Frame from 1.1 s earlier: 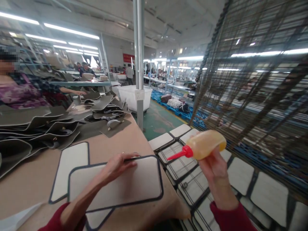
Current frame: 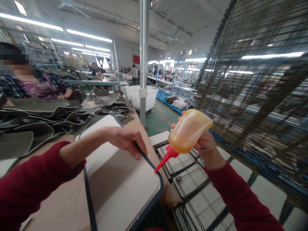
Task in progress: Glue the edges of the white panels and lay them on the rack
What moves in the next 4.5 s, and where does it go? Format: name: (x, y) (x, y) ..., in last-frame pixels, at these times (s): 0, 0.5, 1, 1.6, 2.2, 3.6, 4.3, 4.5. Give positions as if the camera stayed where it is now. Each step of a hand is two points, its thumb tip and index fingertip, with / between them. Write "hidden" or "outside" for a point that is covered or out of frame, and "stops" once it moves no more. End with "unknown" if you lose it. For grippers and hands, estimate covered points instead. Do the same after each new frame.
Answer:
white panel with dark border: (119, 180) (111, 182) (105, 181) (103, 172) (102, 170) (99, 165) (98, 164) (98, 163)
glue bottle with red nozzle: (189, 132) (187, 133) (186, 133) (188, 135) (187, 135) (185, 141) stops
left hand: (143, 164)/(148, 164) (138, 165)/(145, 164) (131, 158)/(138, 158) (127, 148)/(128, 154) (126, 144)/(130, 149) (124, 139)/(129, 144) (122, 138)/(125, 142) (122, 137)/(127, 140)
right hand: (195, 128)/(188, 113) (192, 129)/(186, 114) (191, 131)/(184, 115) (196, 136)/(193, 120) (195, 136)/(191, 123) (192, 141)/(185, 126) (195, 143)/(188, 128) (194, 144)/(190, 129)

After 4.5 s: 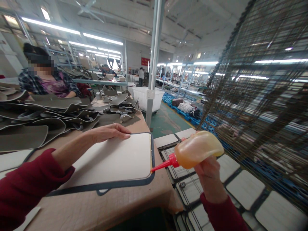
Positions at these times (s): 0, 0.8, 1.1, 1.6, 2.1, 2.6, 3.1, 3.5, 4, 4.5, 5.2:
white panel with dark border: (109, 162) (111, 161) (118, 160) (122, 161) (118, 164) (117, 167) (122, 163) (126, 159) (129, 154) (128, 150) (127, 147)
glue bottle with red nozzle: (197, 150) (199, 147) (198, 144) (188, 138) (178, 137) (174, 139) (173, 142) (175, 145) (175, 149) (175, 152) (172, 153)
left hand: (131, 138)/(135, 141) (128, 133)/(133, 133) (130, 134)/(132, 134) (128, 136)/(127, 138) (126, 135)/(125, 139) (129, 133)/(126, 136) (130, 130)/(129, 132) (133, 127)/(133, 128) (133, 124)/(134, 126) (131, 123)/(133, 124) (122, 124)/(126, 125)
right hand: (206, 151)/(201, 135) (205, 150)/(209, 137) (202, 147)/(208, 136) (191, 140)/(197, 131) (181, 139)/(184, 129) (178, 140)/(180, 127) (178, 144)/(180, 128) (180, 147)/(182, 129) (182, 152)/(181, 134) (180, 155)/(180, 136) (178, 158)/(178, 139)

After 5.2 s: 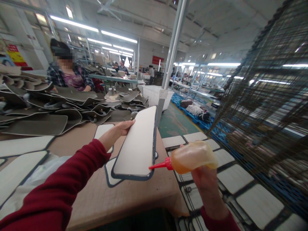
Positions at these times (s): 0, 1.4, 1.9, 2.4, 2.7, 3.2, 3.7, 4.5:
white panel with dark border: (139, 144) (142, 138) (141, 137) (141, 129) (141, 126) (154, 132) (155, 136) (138, 146)
glue bottle with red nozzle: (192, 157) (198, 145) (198, 149) (192, 147) (172, 156) (171, 147) (172, 151) (214, 140)
left hand: (136, 121)/(139, 122) (132, 120)/(134, 117) (131, 120)/(132, 116) unknown
right hand: (200, 163)/(198, 143) (202, 148)/(208, 134) (202, 152)/(208, 140) (199, 148)/(196, 142) (181, 154)/(174, 150) (179, 145)/(172, 142) (180, 149)/(173, 147) (225, 141)/(220, 134)

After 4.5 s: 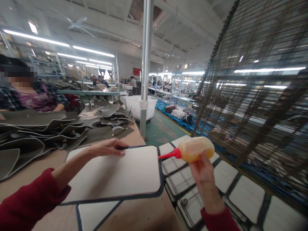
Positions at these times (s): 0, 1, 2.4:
white panel with dark border: (115, 175) (109, 187) (104, 187)
glue bottle with red nozzle: (194, 150) (196, 154) (201, 168)
left hand: (127, 155)/(133, 154) (120, 161)/(133, 159) (116, 160)/(128, 159)
right hand: (203, 150)/(199, 142) (203, 156)/(199, 138) (214, 173)/(202, 145)

